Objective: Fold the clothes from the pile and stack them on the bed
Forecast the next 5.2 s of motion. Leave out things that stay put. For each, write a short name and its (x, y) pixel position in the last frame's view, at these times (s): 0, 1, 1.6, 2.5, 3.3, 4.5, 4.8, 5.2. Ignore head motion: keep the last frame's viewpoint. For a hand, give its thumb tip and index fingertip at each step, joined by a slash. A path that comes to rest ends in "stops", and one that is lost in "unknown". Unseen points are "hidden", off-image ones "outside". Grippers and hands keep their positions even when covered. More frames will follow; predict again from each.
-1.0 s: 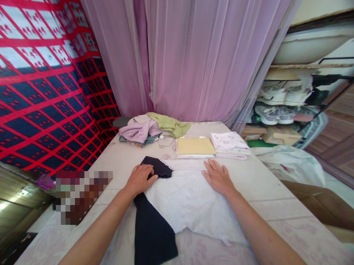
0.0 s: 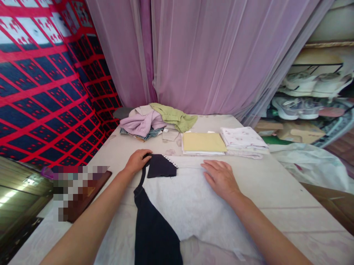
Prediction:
gray T-shirt with navy sleeves: (189, 200) (188, 199) (185, 195) (187, 196) (187, 195) (187, 192) (187, 194) (189, 196)
left hand: (150, 157)/(153, 153) (145, 157)/(150, 154) (145, 154)/(148, 151) (158, 166)/(157, 158) (146, 162)/(148, 161) (146, 165)/(151, 161) (152, 165)/(151, 161) (149, 164)/(153, 159)
right hand: (205, 171)/(199, 166) (213, 200)/(207, 192) (220, 198)/(219, 193) (222, 197)/(213, 191) (218, 197)/(213, 193) (203, 191)/(196, 185) (164, 178)/(156, 177) (170, 186)/(160, 183)

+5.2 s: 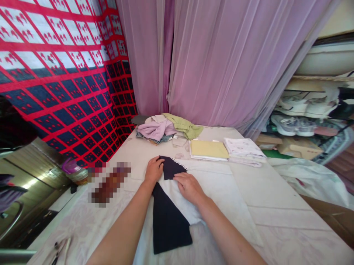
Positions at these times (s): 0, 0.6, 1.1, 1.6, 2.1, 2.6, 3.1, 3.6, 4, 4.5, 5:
gray T-shirt with navy sleeves: (196, 193) (199, 193) (200, 193) (199, 193) (201, 193) (200, 191) (198, 180) stops
left hand: (162, 164)/(165, 160) (149, 191)/(155, 188) (154, 196)/(156, 194) (150, 203)/(159, 199) (151, 204)/(154, 205) (156, 205)/(158, 204) (163, 178)/(163, 178) (162, 178)/(162, 181) (162, 183)/(163, 181) (165, 177)/(165, 177) (163, 173)/(160, 162)
right hand: (180, 182)/(172, 179) (246, 219)/(238, 214) (248, 233)/(242, 228) (254, 233)/(246, 230) (259, 239)/(248, 235) (260, 230)/(250, 227) (239, 192)/(237, 183) (242, 192)/(239, 184) (240, 194)/(237, 187) (240, 191)/(238, 183) (244, 189)/(241, 183)

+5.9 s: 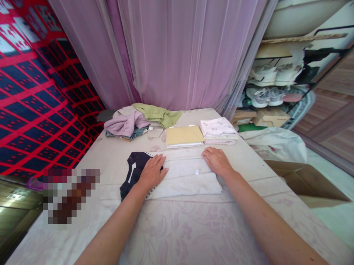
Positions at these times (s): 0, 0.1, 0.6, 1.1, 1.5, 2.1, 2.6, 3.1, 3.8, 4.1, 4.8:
gray T-shirt with navy sleeves: (172, 173) (172, 173) (170, 173) (172, 174) (173, 171) (170, 173) (170, 173) (170, 173) (168, 176) (167, 174) (164, 175)
left hand: (167, 169)/(166, 158) (167, 169)/(167, 159) (170, 162)/(168, 153) (171, 163)/(169, 153) (169, 161)/(167, 153) (137, 174)/(133, 173) (147, 163)/(150, 160) (129, 180)/(128, 183) (130, 186)/(132, 180) (127, 197)/(129, 182) (127, 192)/(129, 182)
right hand: (204, 156)/(204, 158) (205, 156)/(204, 158) (175, 161)/(173, 153) (194, 157)/(195, 149) (199, 167)/(195, 159) (212, 180)/(210, 172) (212, 180)/(210, 172) (207, 177)/(203, 170) (162, 171)/(161, 168) (154, 172)/(159, 173) (156, 167)/(158, 166)

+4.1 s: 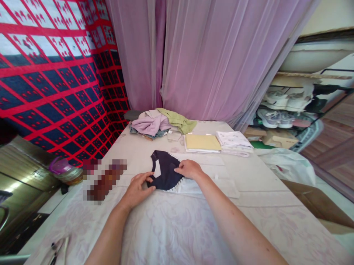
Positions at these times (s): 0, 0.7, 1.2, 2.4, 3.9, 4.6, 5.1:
left hand: (153, 187)/(154, 175) (153, 183)/(154, 175) (154, 183)/(154, 176) (150, 183)/(152, 176) (182, 208)/(183, 188) (181, 204)/(180, 183) (160, 185)/(161, 175)
right hand: (176, 170)/(179, 172) (180, 165)/(180, 165) (187, 163)/(186, 162) (224, 184)/(224, 182) (204, 172)/(200, 168) (182, 168)/(181, 165) (168, 177)/(166, 168)

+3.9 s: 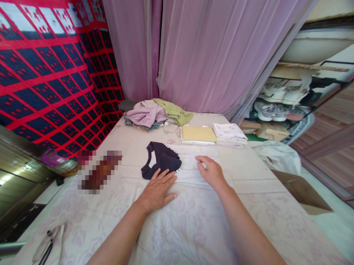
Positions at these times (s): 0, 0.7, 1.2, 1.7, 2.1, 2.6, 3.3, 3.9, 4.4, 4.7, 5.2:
left hand: (176, 197)/(178, 178) (175, 193)/(175, 173) (155, 175)/(157, 166) (136, 170)/(142, 168) (144, 178)/(144, 176) (144, 177)/(143, 177) (135, 175)/(141, 171) (137, 173)/(144, 170) (175, 170)/(175, 159) (175, 170)/(174, 159) (163, 158)/(160, 152)
right hand: (199, 163)/(195, 159) (178, 159)/(177, 156) (164, 168)/(161, 159) (159, 170)/(159, 160) (167, 160)/(170, 159) (168, 158)/(170, 152) (171, 159)/(169, 156) (189, 165)/(185, 163) (183, 163)/(182, 165) (194, 167)/(190, 165) (226, 174)/(222, 169)

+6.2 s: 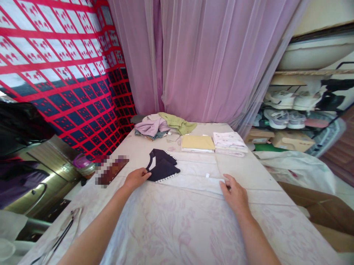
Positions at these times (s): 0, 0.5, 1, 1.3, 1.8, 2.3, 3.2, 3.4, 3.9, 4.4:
left hand: (150, 173)/(146, 178) (144, 175)/(147, 172) (176, 190)/(175, 175) (176, 190)/(175, 176) (148, 175)/(145, 177) (145, 177)/(144, 181) (154, 175)/(153, 170) (148, 175)/(148, 171) (146, 177)/(147, 174) (171, 192)/(168, 175)
right hand: (222, 182)/(223, 175) (228, 181)/(227, 176) (201, 194)/(199, 181) stops

